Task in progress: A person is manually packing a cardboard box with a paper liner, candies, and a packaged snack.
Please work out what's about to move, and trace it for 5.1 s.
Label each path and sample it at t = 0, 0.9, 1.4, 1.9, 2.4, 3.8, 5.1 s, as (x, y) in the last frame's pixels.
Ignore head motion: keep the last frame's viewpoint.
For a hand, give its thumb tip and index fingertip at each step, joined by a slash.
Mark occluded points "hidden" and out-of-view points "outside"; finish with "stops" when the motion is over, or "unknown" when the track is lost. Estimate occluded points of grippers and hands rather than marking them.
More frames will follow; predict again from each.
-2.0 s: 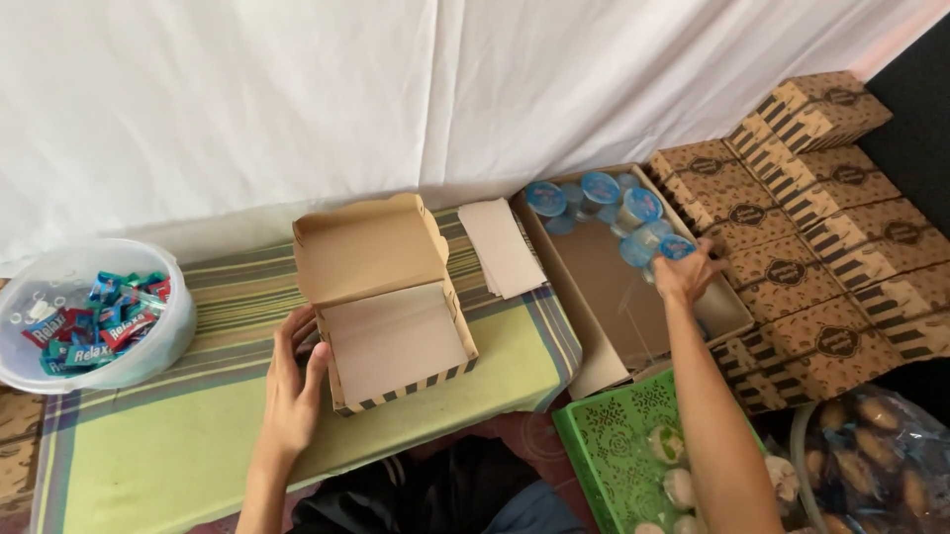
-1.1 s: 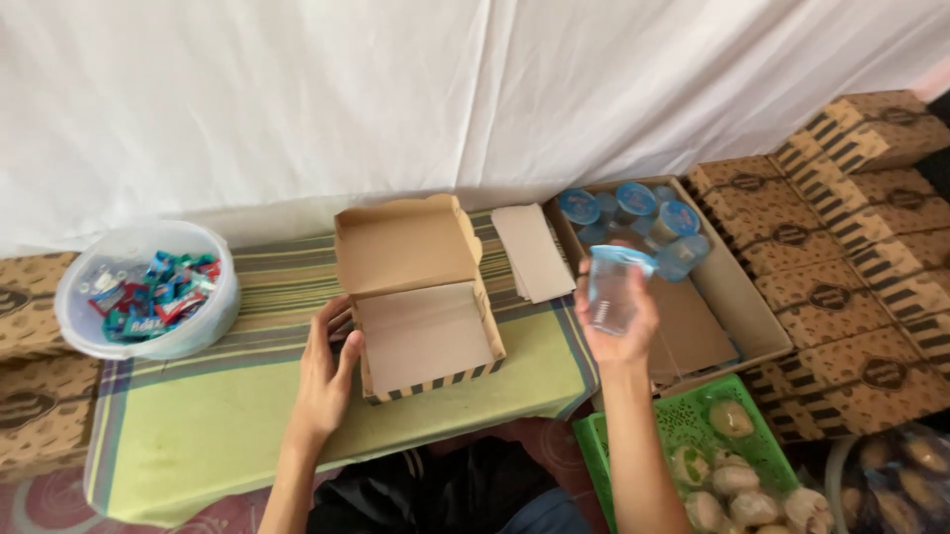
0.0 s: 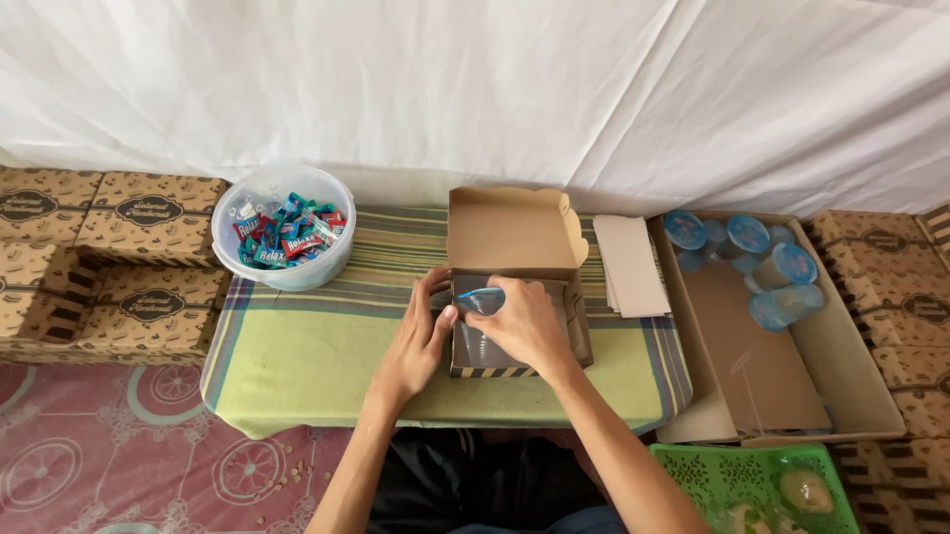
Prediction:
thin clear straw: hidden hidden hidden hidden hidden (743, 362) (545, 299)
left hand: (452, 304)/(449, 269) (478, 405)/(476, 289) (497, 388)/(472, 297) (497, 391)/(470, 288) (634, 286)/(605, 217) (450, 298)/(442, 265) (517, 296)/(510, 314)
right hand: (460, 315)/(486, 307) (460, 321)/(487, 320) (487, 297)/(502, 287) (632, 323)/(641, 331) (612, 293)/(582, 218) (757, 384)/(755, 371) (572, 300)/(567, 306)

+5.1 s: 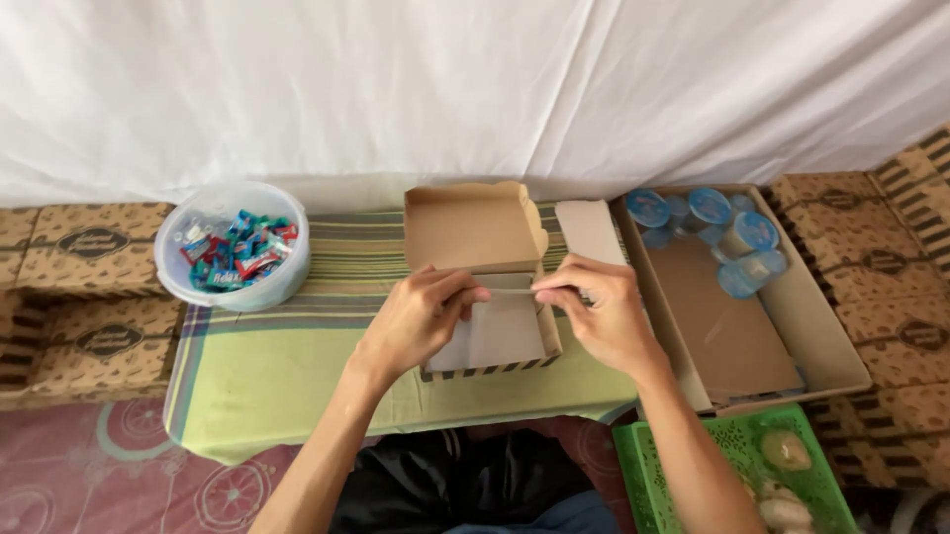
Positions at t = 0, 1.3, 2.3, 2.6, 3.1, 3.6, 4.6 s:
wrapped white and green cake: hidden hidden (725, 484) (731, 474) (755, 417) (633, 302) (535, 282)
left hand: (481, 290)/(475, 308) (431, 289)/(420, 262) (410, 296)/(404, 268) (416, 296)/(411, 268) (417, 296)/(411, 272) (409, 280)/(390, 254) (493, 281)/(485, 279)
right hand: (536, 290)/(531, 295) (540, 277)/(539, 271) (737, 519)/(731, 457) (716, 492)/(733, 453) (792, 425)/(740, 374) (595, 329)/(630, 260) (576, 266)/(591, 251)

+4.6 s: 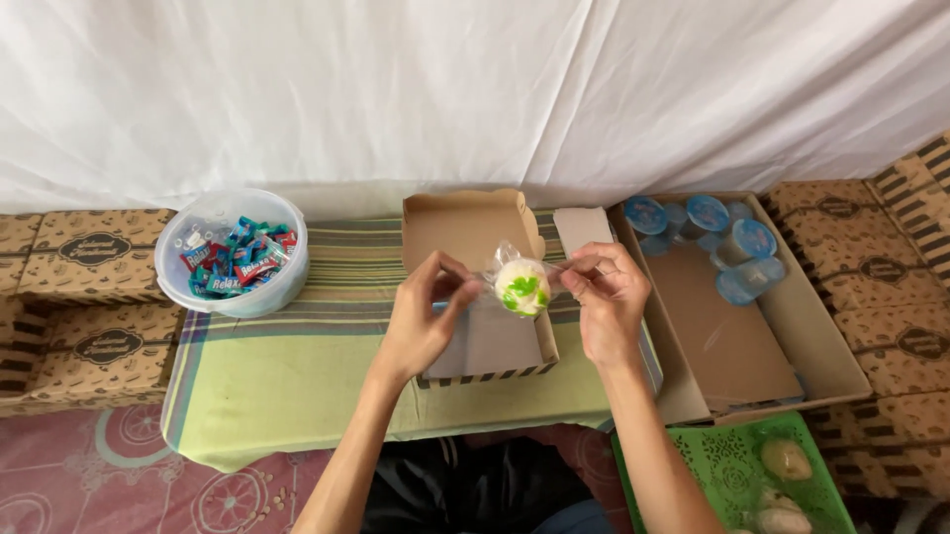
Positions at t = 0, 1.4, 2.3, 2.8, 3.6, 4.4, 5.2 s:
wrapped white and green cake: (521, 286) (511, 294) (502, 353) (504, 346) (506, 344) (526, 343) (522, 354)
Susu Vanila bun packet: hidden hidden hidden hidden outside (832, 379) (534, 296)
left hand: (478, 286)/(471, 284) (472, 288)/(461, 269) (519, 389)/(501, 331) (492, 368)/(497, 331) (495, 369)/(490, 336) (526, 341)/(516, 317) (499, 293)/(499, 301)
right hand: (561, 270)/(576, 254) (523, 296)/(532, 258) (509, 339)/(514, 339) (683, 339)/(692, 321) outside (853, 405)/(878, 390) (555, 290)/(547, 288)

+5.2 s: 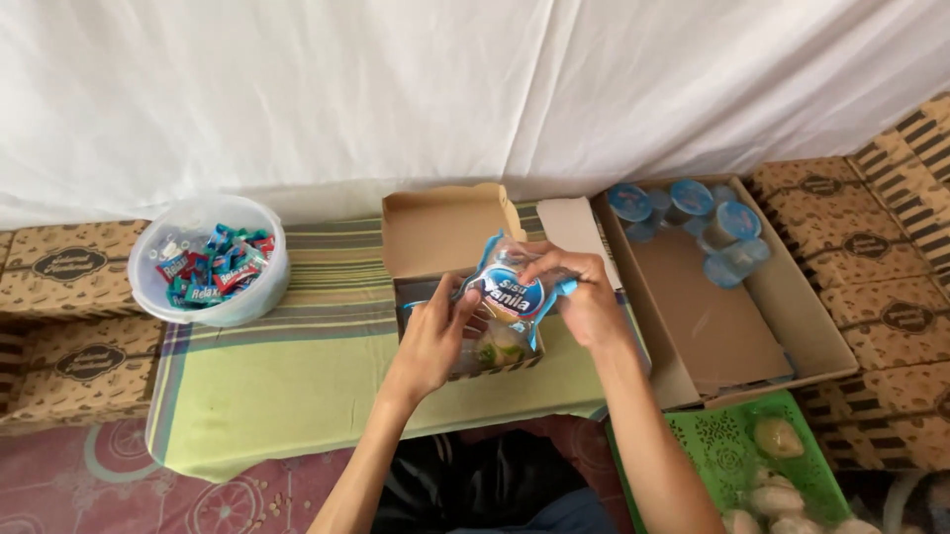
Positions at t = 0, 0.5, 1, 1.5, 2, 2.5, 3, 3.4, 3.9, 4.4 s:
Susu Vanila bun packet: (514, 289) (516, 246) (493, 294) (476, 302) stops
left hand: (475, 289)/(477, 297) (495, 334)/(485, 319) (500, 368)/(502, 341) (494, 364)/(493, 332) (478, 319)/(476, 285) (469, 312)/(461, 281) (285, 241)/(280, 232) (234, 267)/(218, 245) (197, 244)/(211, 226) (200, 233)/(207, 208)
right hand: (533, 282)/(524, 282) (524, 253)/(541, 204) (503, 299)/(487, 272) (483, 299)/(471, 286) (486, 283)/(532, 214) (495, 291)/(518, 232) (541, 274)/(551, 249) (531, 278)/(530, 258) (529, 280)/(524, 266) (526, 278)/(516, 271)

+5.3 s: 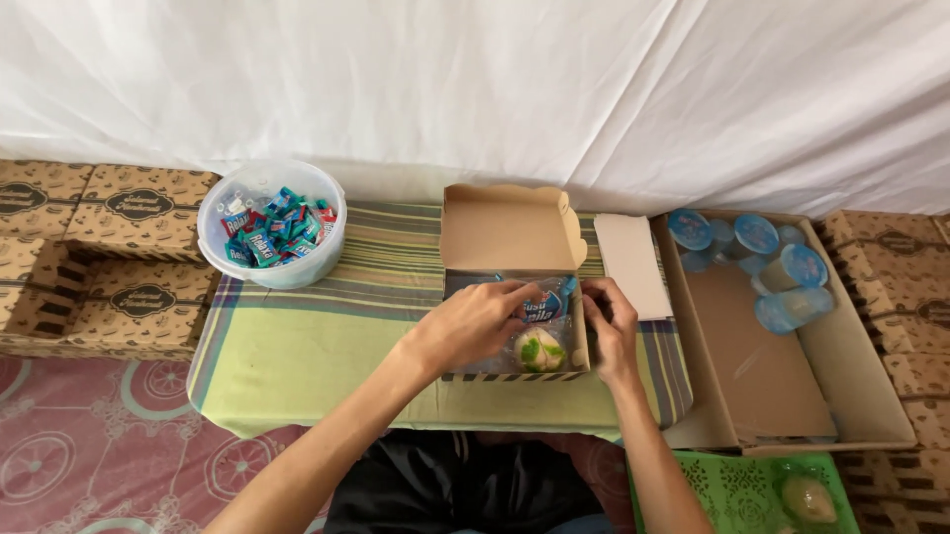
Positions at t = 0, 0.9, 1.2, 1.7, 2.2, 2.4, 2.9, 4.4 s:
patterned cardboard snack box with paper liner: (514, 297) (513, 296) (514, 296) (514, 296) (514, 320) (514, 319) (512, 321) (499, 297)
left hand: (521, 326)/(544, 291) (513, 307)/(519, 289) (519, 306)/(521, 289) (453, 268)/(445, 224) (417, 339)/(466, 302) (450, 391)/(467, 333) (461, 356)/(464, 347) (490, 352)/(388, 319)
right hand: (579, 296)/(571, 291) (576, 298)/(570, 291) (577, 296)/(573, 288) (586, 269)/(591, 238) (588, 323)/(575, 300) (592, 358)/(584, 326) (575, 359)/(574, 326) (545, 340)/(581, 279)

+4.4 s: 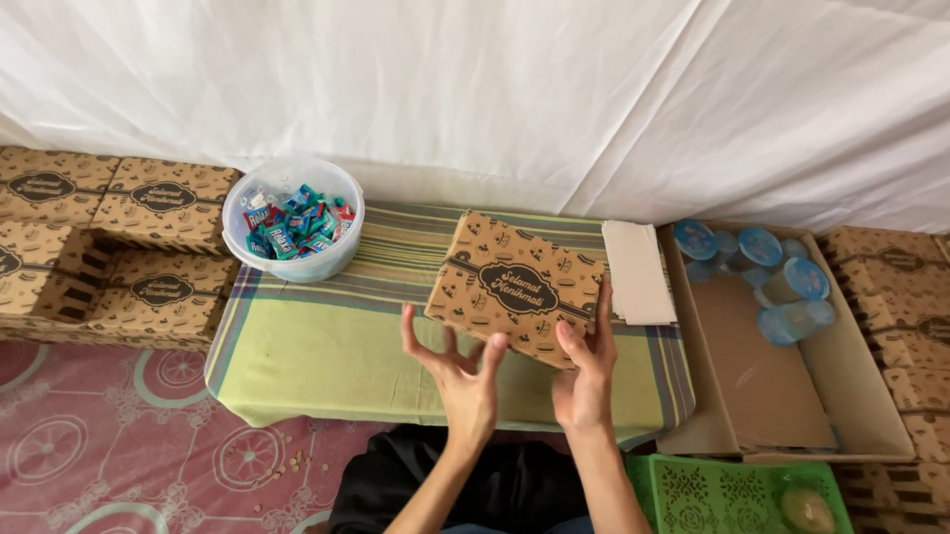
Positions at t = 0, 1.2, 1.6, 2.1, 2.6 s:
patterned cardboard snack box with paper liner: (518, 289) (103, 269) (121, 275) (128, 273) (128, 273)
left hand: (506, 343)/(409, 307) (98, 301)/(41, 309) (121, 312)/(76, 314) (135, 308)/(74, 316) (511, 297)/(492, 243)
right hand: (561, 333)/(599, 276) (542, 338)/(534, 308) (538, 337)/(532, 310) (540, 338)/(533, 314) (493, 296)/(493, 242)

